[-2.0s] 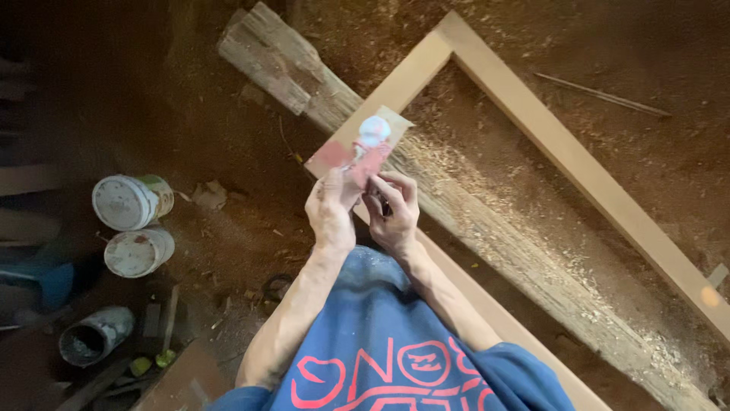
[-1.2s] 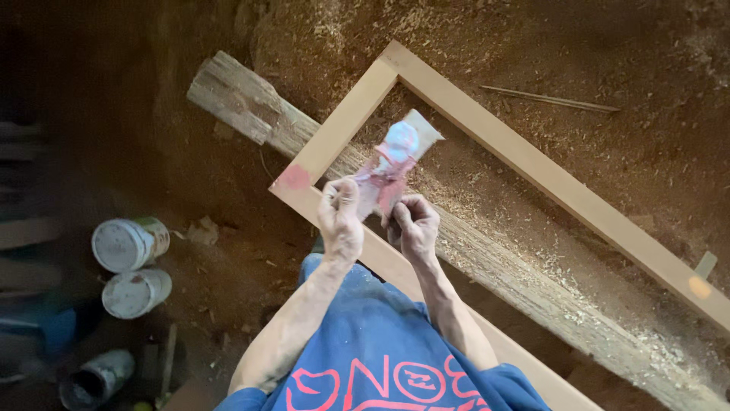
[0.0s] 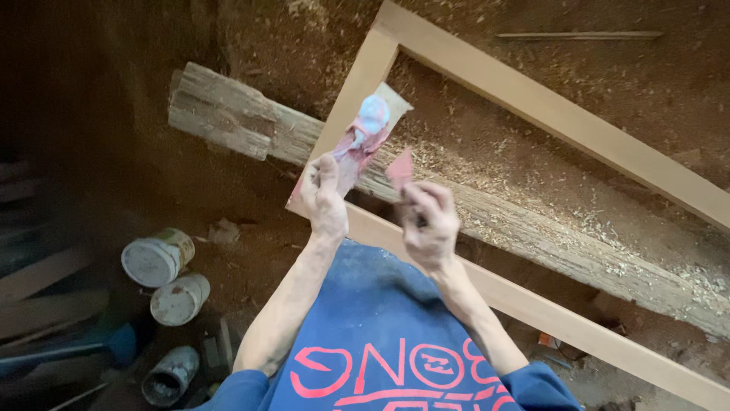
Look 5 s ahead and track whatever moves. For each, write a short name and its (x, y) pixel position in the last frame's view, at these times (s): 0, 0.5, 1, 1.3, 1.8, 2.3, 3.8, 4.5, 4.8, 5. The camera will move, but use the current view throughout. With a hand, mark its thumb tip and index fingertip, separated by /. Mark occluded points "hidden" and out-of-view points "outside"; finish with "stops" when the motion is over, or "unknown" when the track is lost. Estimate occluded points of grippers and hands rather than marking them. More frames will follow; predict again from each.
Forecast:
small wooden palette with putty: (363, 137) (358, 128) (341, 119) (350, 129) (348, 123) (351, 121) (353, 126) stops
putty knife: (405, 186) (381, 161) (408, 95) (393, 47) (391, 37) (390, 51) (386, 56) (388, 51) (383, 45) (382, 48)
left hand: (325, 160)/(334, 168) (325, 153)/(329, 150) (313, 130)/(323, 145) (328, 132)/(334, 150) (322, 127)/(332, 144) (327, 125)/(336, 144) (327, 126)/(335, 146) stops
right hand: (400, 201)/(406, 186) (379, 179)/(380, 165) (406, 108)/(407, 95) (394, 62)/(389, 44) (392, 47)/(384, 40) (394, 59)/(385, 52) (391, 68)/(382, 60) (385, 60)/(379, 57) (380, 52)/(378, 50) (381, 52)/(379, 51)

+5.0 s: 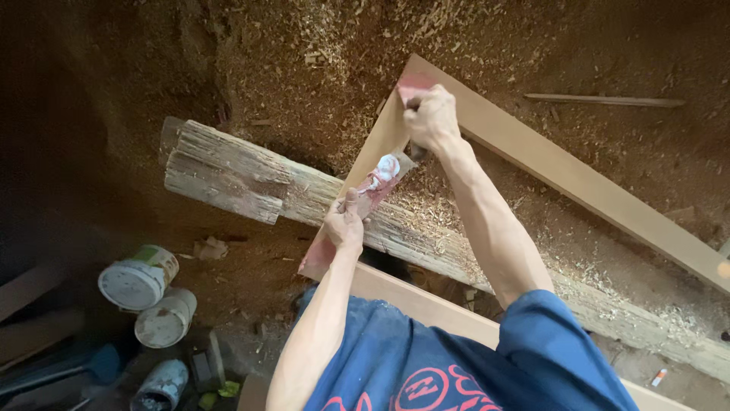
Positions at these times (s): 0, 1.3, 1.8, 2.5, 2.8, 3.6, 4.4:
putty knife: (415, 105) (443, 116) (433, 105) (411, 105) (410, 100) (424, 93) (449, 133)
right hand: (414, 110)/(411, 106) (454, 139)/(436, 121) (428, 118)/(422, 108) (407, 110)/(403, 100) (403, 106)/(399, 97) (436, 112)/(422, 102) (452, 143)/(446, 138)

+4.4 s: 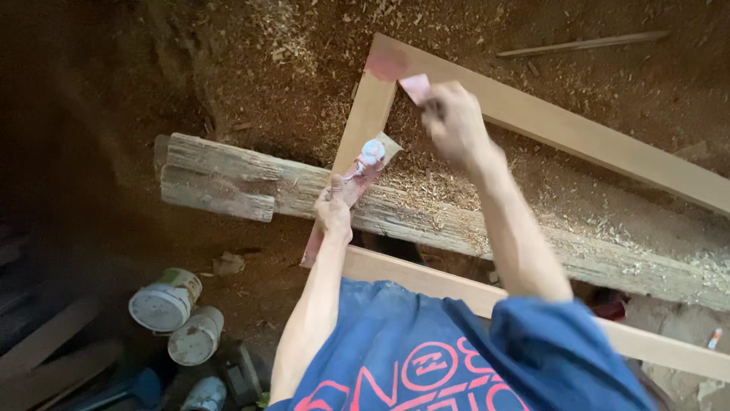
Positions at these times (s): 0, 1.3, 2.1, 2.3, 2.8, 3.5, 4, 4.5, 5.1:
small wooden palette with putty: (364, 171) (480, 322) (452, 310) (433, 292) (326, 187) (309, 181) stops
putty knife: (427, 102) (458, 332) (501, 380) (474, 358) (398, 189) (372, 151) (379, 151) (355, 148) (361, 151)
left hand: (337, 176)/(344, 185) (430, 348)/(440, 336) (415, 347)/(416, 334) (400, 330)/(400, 316) (294, 203)/(299, 199) (281, 198)/(304, 206) stops
right hand: (431, 111)/(425, 107) (469, 324)/(469, 325) (503, 378)/(514, 387) (478, 355)/(479, 359) (394, 194)/(405, 174) (365, 152)/(380, 139) (391, 171)/(384, 150) (358, 152)/(387, 121) (363, 161)/(389, 123)

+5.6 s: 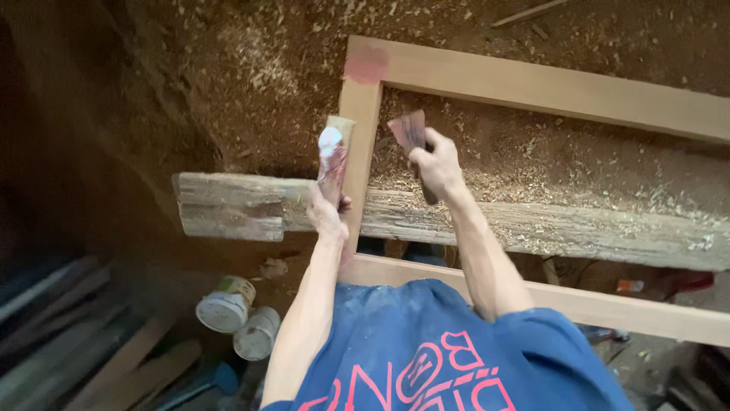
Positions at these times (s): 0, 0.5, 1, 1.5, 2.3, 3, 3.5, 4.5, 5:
small wooden palette with putty: (333, 161) (358, 154) (341, 147) (348, 149) (327, 165) (319, 165) (317, 165) (321, 161) (327, 158)
putty knife: (416, 151) (372, 189) (385, 202) (377, 201) (373, 119) (391, 129) (354, 117) (367, 122) (394, 112)
left hand: (309, 181)/(329, 184) (328, 171)/(342, 179) (304, 177)/(319, 192) (316, 175)/(326, 188) (298, 187)/(315, 188) (293, 189)/(314, 191) (293, 189)/(316, 191) (295, 186)/(318, 187) (301, 182)/(322, 184)
right hand: (414, 155)/(407, 137) (381, 192)/(368, 177) (386, 205)/(380, 195) (382, 204)/(374, 196) (369, 120)/(379, 99) (394, 134)/(390, 109) (357, 118)/(378, 80) (365, 120)/(376, 78) (396, 116)/(389, 81)

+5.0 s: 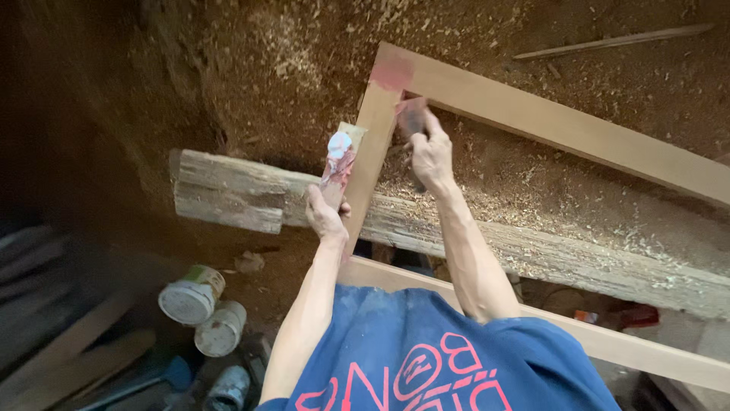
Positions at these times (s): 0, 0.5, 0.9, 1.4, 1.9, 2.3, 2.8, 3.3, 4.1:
small wooden palette with putty: (339, 166) (342, 165) (349, 165) (363, 168) (360, 170) (361, 163) stops
putty knife: (416, 134) (408, 126) (409, 145) (374, 206) (406, 113) (405, 111) (396, 92) (408, 100) (406, 77)
left hand: (309, 185)/(328, 190) (310, 185)/(331, 190) (321, 189)/(337, 193) (336, 189)/(343, 200) (336, 191)/(346, 199) (337, 186)/(346, 197) (338, 182)/(346, 194) stops
right hand: (418, 138)/(417, 104) (407, 133)/(403, 125) (405, 151)/(397, 146) (370, 216)/(372, 204) (399, 124)/(401, 106) (400, 116)/(398, 115) (391, 105)/(386, 97) (410, 113)/(396, 106) (427, 91)/(402, 81)

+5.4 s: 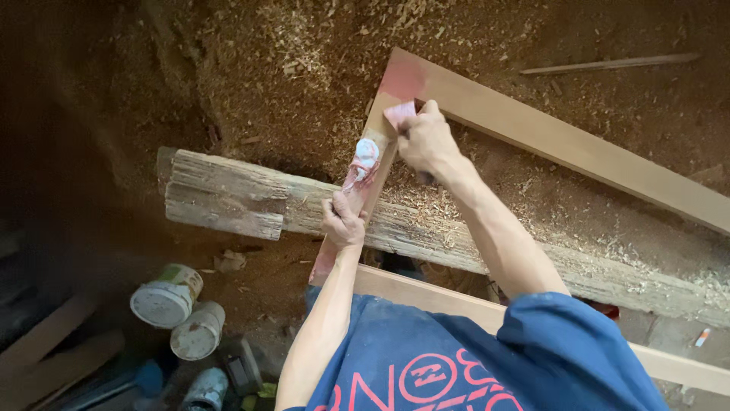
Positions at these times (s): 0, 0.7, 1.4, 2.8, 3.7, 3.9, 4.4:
small wooden palette with putty: (362, 171) (351, 169) (346, 169) (340, 203) (329, 236) (334, 237) (301, 254)
putty knife: (409, 127) (421, 150) (414, 141) (402, 258) (431, 274) (391, 285) (310, 299)
left hand: (339, 193)/(345, 203) (326, 190)/(334, 199) (320, 190)/(327, 197) (310, 231)/(323, 223) (314, 266)/(310, 269) (312, 267)/(310, 273) (269, 279)/(267, 275)
right hand: (404, 132)/(399, 132) (420, 149)/(424, 133) (412, 148)/(417, 132) (407, 255)/(397, 244) (432, 284)/(429, 270) (390, 298)/(388, 279) (306, 311)/(308, 297)

